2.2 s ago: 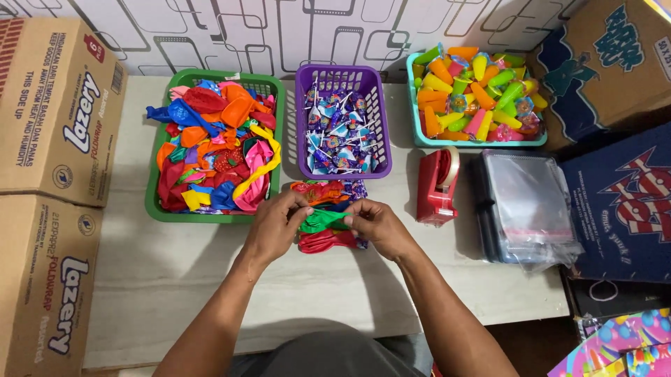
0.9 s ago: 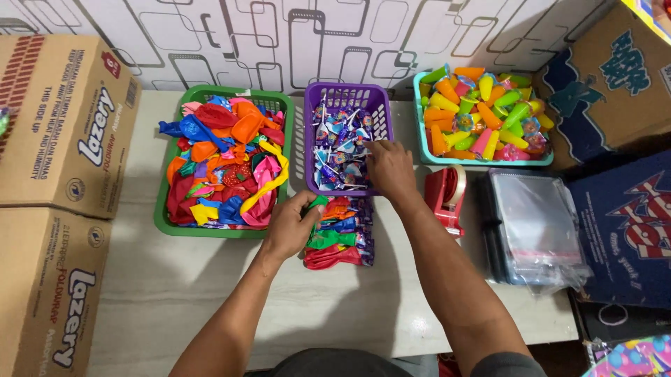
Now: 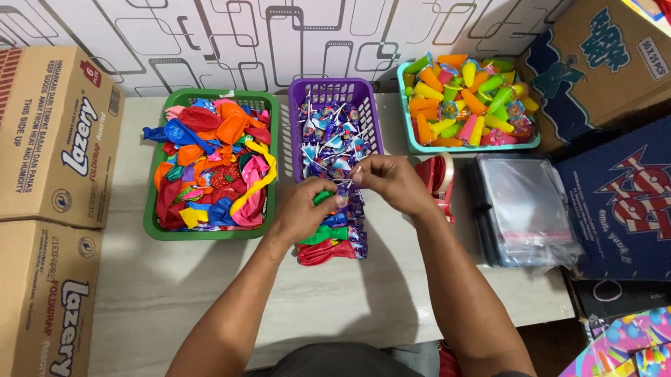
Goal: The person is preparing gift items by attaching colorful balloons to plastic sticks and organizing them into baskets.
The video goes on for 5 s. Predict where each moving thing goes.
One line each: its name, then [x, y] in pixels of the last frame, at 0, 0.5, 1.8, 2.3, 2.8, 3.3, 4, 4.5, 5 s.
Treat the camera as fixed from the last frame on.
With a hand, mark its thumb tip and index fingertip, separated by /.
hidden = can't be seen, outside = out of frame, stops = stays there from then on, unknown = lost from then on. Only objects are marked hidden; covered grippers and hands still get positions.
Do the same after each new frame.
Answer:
green balloon: [322, 197] [310, 192] [311, 217] [317, 221] [323, 223] [326, 227] [324, 229] [327, 227] [331, 225]
purple-wrapped lollipop: [344, 185] [333, 191] [352, 203] [350, 205] [352, 206] [344, 209] [340, 208] [330, 198] [329, 194]
left hand: [340, 199]/[337, 190] [329, 190]/[323, 181] [315, 203]/[318, 197] [322, 208]/[323, 201] [325, 214]/[323, 209] [333, 216]/[331, 211] [333, 214]/[335, 208] [325, 200]/[322, 198] [327, 199]/[321, 199]
right hand: [350, 178]/[350, 178] [335, 195]/[338, 186] [361, 201]/[354, 193] [359, 207]/[352, 195] [361, 211]/[357, 194] [351, 211]/[349, 194] [348, 203]/[337, 192] [339, 207]/[339, 205] [336, 210]/[337, 208]

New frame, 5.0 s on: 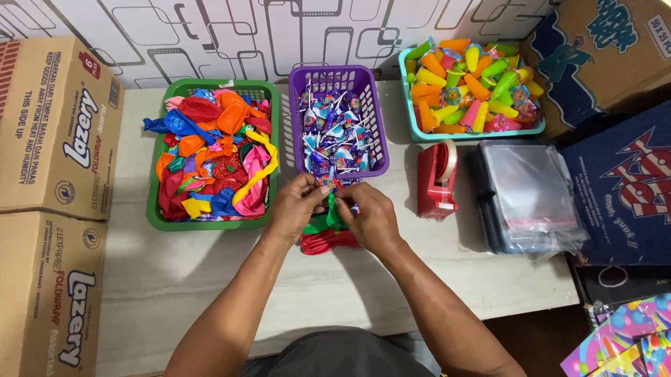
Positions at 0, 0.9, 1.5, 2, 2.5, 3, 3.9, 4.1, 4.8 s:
green balloon: [332, 214] [327, 222] [326, 218] [329, 224] [324, 227] [325, 226] [325, 228] [327, 227] [319, 235]
purple-wrapped lollipop: [330, 182] [327, 184] [334, 190] [337, 193] [329, 194] [325, 192] [336, 193] [337, 191] [337, 205]
left hand: [328, 187]/[322, 188] [329, 193]/[325, 192] [327, 200]/[331, 196] [322, 208]/[323, 202] [318, 200]/[322, 185] [321, 195]/[323, 184] [332, 195]/[335, 189] [322, 200]/[326, 191] [323, 205]/[329, 201]

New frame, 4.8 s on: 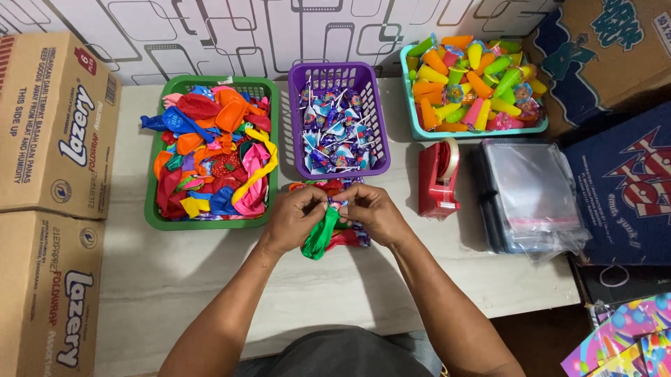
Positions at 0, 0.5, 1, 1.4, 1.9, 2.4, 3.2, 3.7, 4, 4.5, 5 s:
green balloon: [320, 235] [321, 227] [323, 219] [349, 207] [345, 210] [343, 211] [325, 214] stops
purple-wrapped lollipop: [338, 204] [331, 193] [338, 192] [368, 203] [360, 207] [357, 207] hidden hidden hidden hidden hidden
orange balloon: hidden hidden hidden hidden hidden hidden [165, 162] [297, 171] [322, 189] [335, 206] [325, 203]
left hand: [324, 205]/[329, 201] [324, 203]/[323, 198] [325, 207]/[328, 198] [332, 216]/[338, 213] [339, 226]/[338, 202] [339, 235]/[334, 204] [202, 171]/[195, 170] [281, 171]/[289, 162] [304, 189]/[302, 180] [306, 197]/[305, 191] [296, 180]/[302, 180]
right hand: [338, 210]/[334, 197] [339, 202]/[339, 200] [353, 192]/[349, 181] [366, 199]/[371, 197] [361, 205]/[363, 205] [358, 202]/[362, 201] [314, 190]/[312, 194] [309, 168]/[302, 143] [319, 183]/[321, 173] [342, 201]/[344, 196] [335, 211]/[335, 204]

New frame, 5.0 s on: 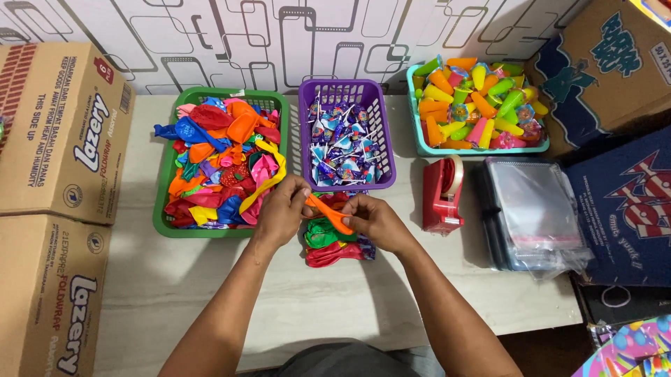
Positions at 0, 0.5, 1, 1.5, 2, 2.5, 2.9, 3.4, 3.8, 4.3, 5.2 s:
orange balloon: [332, 215] [305, 197] [309, 201] [309, 205] [316, 211] [321, 215] [322, 215] [318, 223] [314, 241] [332, 228] [333, 229]
purple-wrapped lollipop: hidden hidden [343, 167] [376, 169] [373, 181] [352, 197] [347, 195] [343, 197] [336, 198] stops
left hand: [305, 192]/[310, 192] [303, 192]/[313, 179] [306, 189]/[298, 181] [313, 189]/[305, 177] [328, 204]/[319, 189] [332, 209]/[327, 196] [335, 211]/[331, 198] [335, 213]/[327, 198] [341, 209]/[333, 199] [334, 197]/[328, 196] [334, 204]/[330, 210]
right hand: [342, 223]/[342, 216] [348, 168]/[343, 167] [347, 172]/[347, 166] [371, 178]/[380, 155] [368, 189]/[375, 173] [352, 200]/[352, 190] [348, 197]/[348, 189] [345, 206]/[349, 195] [341, 202]/[338, 196] [340, 205]/[340, 203] [347, 202]/[338, 197]

